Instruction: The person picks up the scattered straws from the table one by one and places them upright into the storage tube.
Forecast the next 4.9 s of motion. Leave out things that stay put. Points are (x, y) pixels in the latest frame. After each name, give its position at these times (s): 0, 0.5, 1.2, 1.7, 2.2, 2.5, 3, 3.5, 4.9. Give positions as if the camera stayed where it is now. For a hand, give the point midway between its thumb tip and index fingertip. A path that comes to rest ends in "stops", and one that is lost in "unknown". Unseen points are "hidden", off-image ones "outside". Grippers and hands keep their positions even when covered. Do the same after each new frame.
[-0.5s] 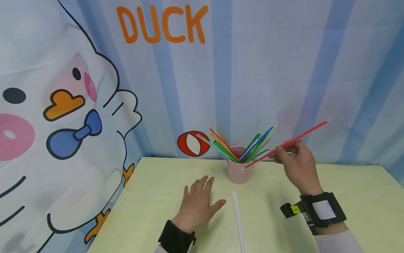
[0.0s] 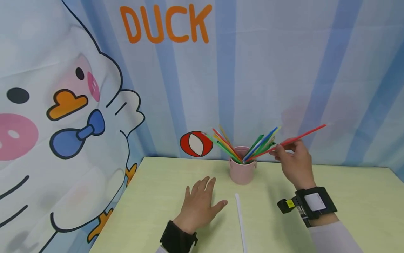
red straw: (287, 143) (271, 149) (264, 152) stops
white straw: (241, 226) (241, 226) (241, 226) (241, 226) (241, 226) (241, 226) (241, 226) (242, 227) (231, 217)
right hand: (273, 143) (259, 151) (253, 159) (264, 165) (265, 178) (263, 181) (262, 184) stops

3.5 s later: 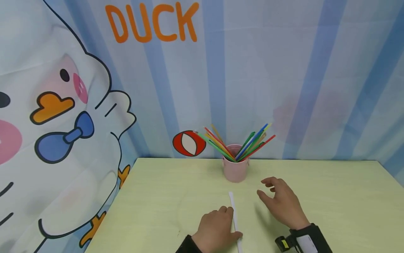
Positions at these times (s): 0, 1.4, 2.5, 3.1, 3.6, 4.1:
white straw: (236, 224) (225, 215) (202, 155) (210, 139) (217, 144) (218, 148)
left hand: (233, 218) (220, 213) (207, 158) (213, 139) (217, 143) (220, 150)

